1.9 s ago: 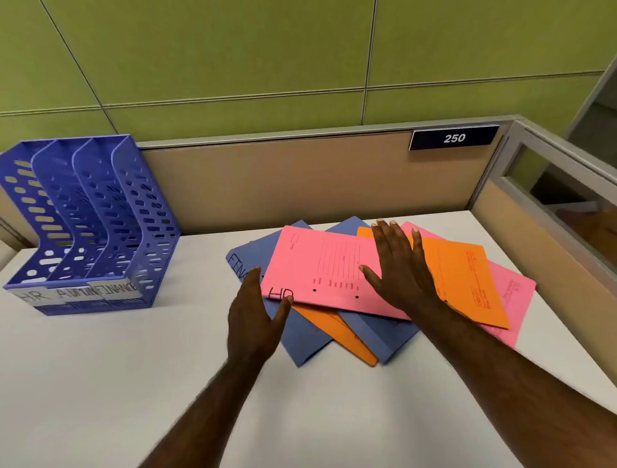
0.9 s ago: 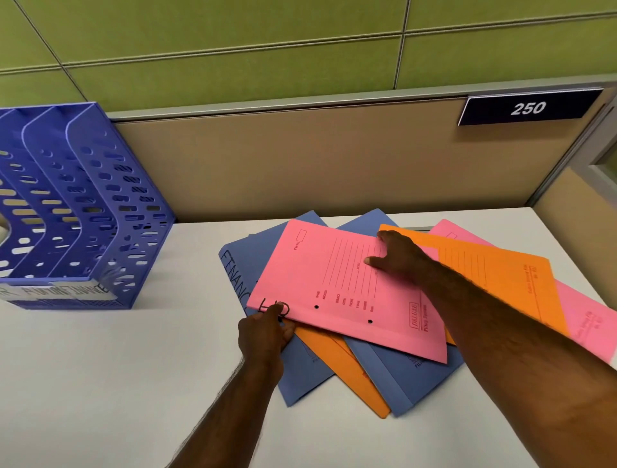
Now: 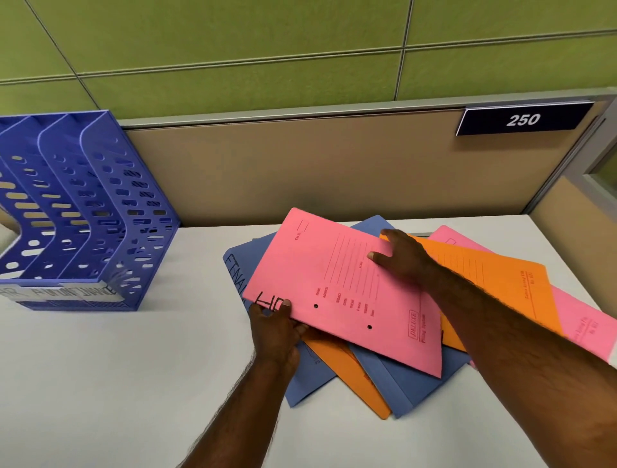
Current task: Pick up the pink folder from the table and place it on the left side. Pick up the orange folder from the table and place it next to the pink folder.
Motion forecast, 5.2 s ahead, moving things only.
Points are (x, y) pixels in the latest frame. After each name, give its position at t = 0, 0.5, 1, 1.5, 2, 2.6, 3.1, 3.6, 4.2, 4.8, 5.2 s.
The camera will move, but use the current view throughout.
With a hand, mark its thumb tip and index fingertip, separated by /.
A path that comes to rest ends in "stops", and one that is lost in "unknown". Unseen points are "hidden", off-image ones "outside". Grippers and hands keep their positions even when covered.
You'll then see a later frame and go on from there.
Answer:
pink HR folder: (349, 288) (320, 323) (215, 403) outside outside outside outside outside stops
orange ADMIN folder: (487, 284) (487, 284) (487, 284) (487, 284) (487, 284) (487, 284) (487, 284) (487, 284) (487, 284) (487, 284) (448, 296)
left hand: (287, 303)/(273, 289) (212, 321)/(206, 303) (40, 380)/(64, 373) outside outside outside outside outside/(8, 443) (280, 413)/(267, 368) (413, 350)/(404, 349) (400, 324)/(397, 334)
right hand: (369, 252)/(384, 229) (356, 266)/(361, 268) (266, 372)/(269, 368) outside outside outside outside outside (397, 412)/(400, 378) (501, 305)/(505, 277) (477, 268)/(491, 245)

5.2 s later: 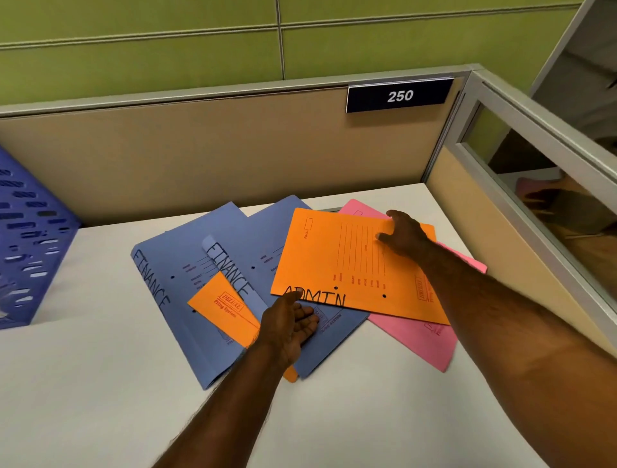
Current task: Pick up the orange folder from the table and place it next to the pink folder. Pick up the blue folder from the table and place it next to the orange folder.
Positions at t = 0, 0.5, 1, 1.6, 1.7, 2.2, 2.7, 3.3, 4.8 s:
orange ADMIN folder: (359, 263) (361, 259) (348, 248) (206, 361) (160, 405) outside outside outside outside
left hand: (303, 294)/(305, 303) (311, 285)/(313, 287) (286, 274)/(284, 267) (84, 312)/(101, 304) (29, 342)/(55, 327) outside outside outside (242, 348)/(223, 322)
right hand: (376, 234)/(388, 213) (371, 238)/(385, 218) (374, 191)/(380, 198) (311, 269)/(304, 262) (284, 303)/(279, 295) outside/(144, 459) outside outside (356, 312)/(366, 285)

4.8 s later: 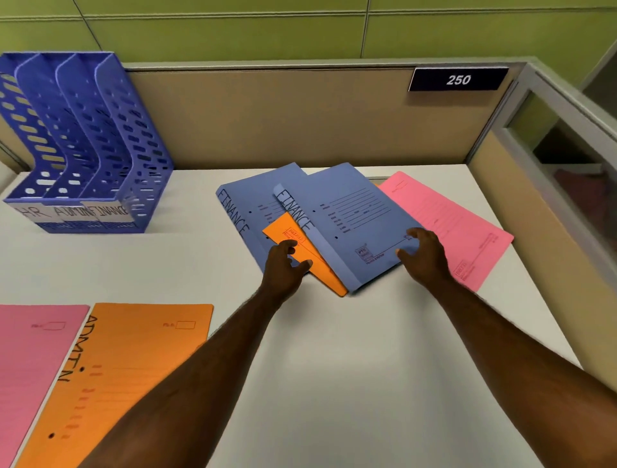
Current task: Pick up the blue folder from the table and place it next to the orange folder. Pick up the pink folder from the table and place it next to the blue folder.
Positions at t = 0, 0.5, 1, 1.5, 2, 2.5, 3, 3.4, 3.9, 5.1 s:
blue FINANCE folder: (352, 222) (350, 222) (350, 220) (342, 209) (297, 270) (289, 360) (291, 403) (289, 403) (295, 377) (295, 377)
pink HR folder: (453, 227) (453, 227) (453, 227) (453, 227) (453, 227) (453, 227) (453, 227) (453, 227) (453, 227) (423, 233)
left hand: (311, 260)/(295, 242) (325, 238)/(303, 228) (330, 235)/(318, 231) (302, 241)/(293, 226) (228, 310)/(223, 283) (209, 409)/(208, 367) (215, 441)/(214, 409) (227, 438)/(207, 406) (247, 365)/(227, 325) (419, 256)/(410, 261)
right hand: (399, 251)/(409, 233) (400, 237)/(413, 224) (400, 238)/(411, 228) (394, 221)/(407, 207) (351, 287)/(363, 273) (343, 394)/(364, 375) (335, 436)/(358, 418) (327, 440)/(356, 429) (367, 383)/(397, 364) (470, 238)/(490, 219)

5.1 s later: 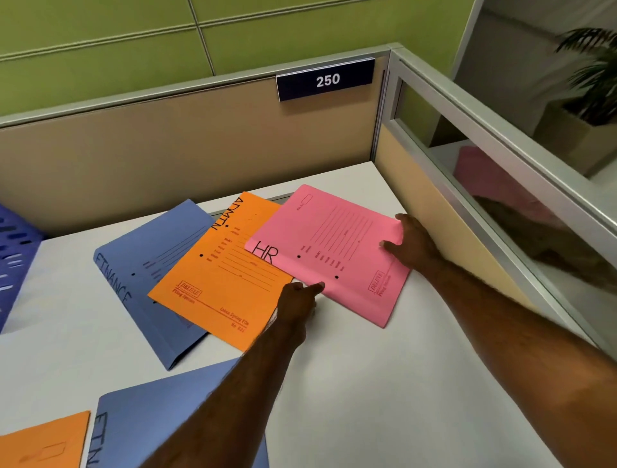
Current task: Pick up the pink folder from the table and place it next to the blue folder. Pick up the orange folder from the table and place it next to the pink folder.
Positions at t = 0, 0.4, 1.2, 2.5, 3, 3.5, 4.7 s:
pink HR folder: (333, 251) (334, 250) (285, 253) outside outside outside outside
left hand: (324, 284)/(317, 291) (319, 278)/(319, 283) (224, 312)/(216, 291) outside outside outside outside
right hand: (381, 244)/(398, 219) (376, 243)/(395, 222) (333, 254)/(339, 243) outside outside outside outside/(79, 452)

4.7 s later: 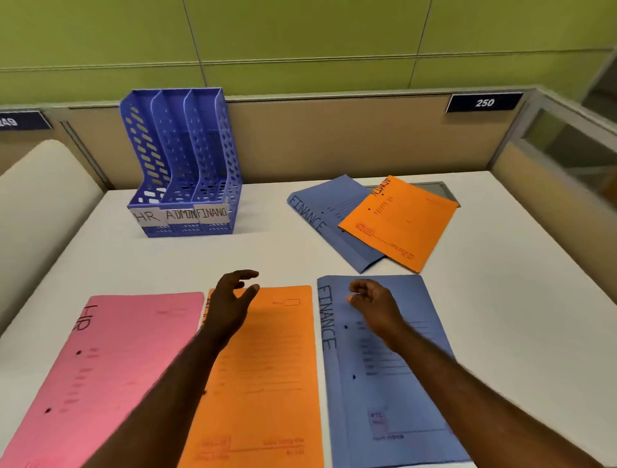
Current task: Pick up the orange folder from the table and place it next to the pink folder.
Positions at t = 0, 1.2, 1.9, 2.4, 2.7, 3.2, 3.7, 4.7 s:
orange ADMIN folder: (400, 221) (407, 220) (404, 212) (404, 182) (366, 184) (271, 255) (252, 334) (246, 356)
left hand: (259, 283)/(259, 271) (370, 232)/(354, 216) (361, 201)/(359, 200) (349, 202)/(349, 198) (311, 225)/(308, 217) (199, 334)/(198, 319) (171, 418)/(169, 393) (197, 399)/(188, 378)
right hand: (352, 297)/(353, 285) (417, 258)/(438, 237) (417, 259)/(435, 239) (431, 229)/(445, 209) (406, 233)/(419, 210) (328, 301)/(335, 265) (307, 376)/(313, 334) (310, 374)/(318, 359)

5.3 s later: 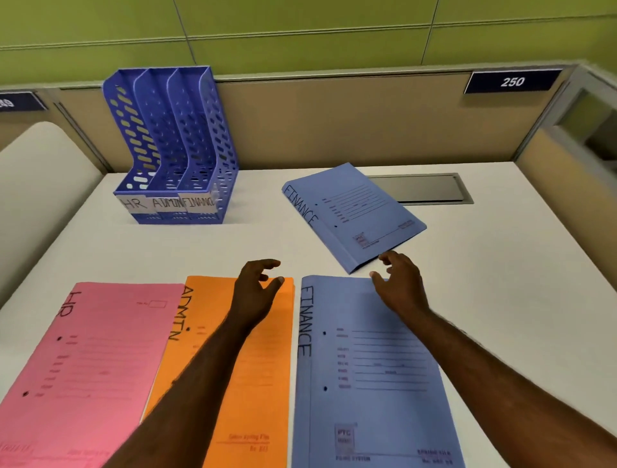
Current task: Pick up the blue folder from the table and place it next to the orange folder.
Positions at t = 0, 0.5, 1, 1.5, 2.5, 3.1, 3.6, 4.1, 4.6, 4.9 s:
blue FINANCE folder: (353, 214) (353, 214) (351, 211) (350, 206) (366, 271) (388, 367) (385, 368) (389, 363) stops
left hand: (281, 278)/(277, 262) (332, 252)/(324, 235) (338, 230)/(316, 223) (334, 221)/(321, 214) (318, 301)/(312, 272) (336, 389)/(330, 357) (336, 388)/(320, 366) (281, 366)/(264, 334) (143, 370)/(135, 343) (56, 377)/(52, 350)
right hand: (371, 273)/(381, 258) (402, 234)/(415, 217) (398, 228)/(414, 219) (401, 225)/(415, 215) (427, 297)/(450, 279) (445, 402)/(468, 383) (433, 402)/(449, 393) (367, 351)/(377, 333) (232, 349)/(240, 326) (133, 374)/(152, 335)

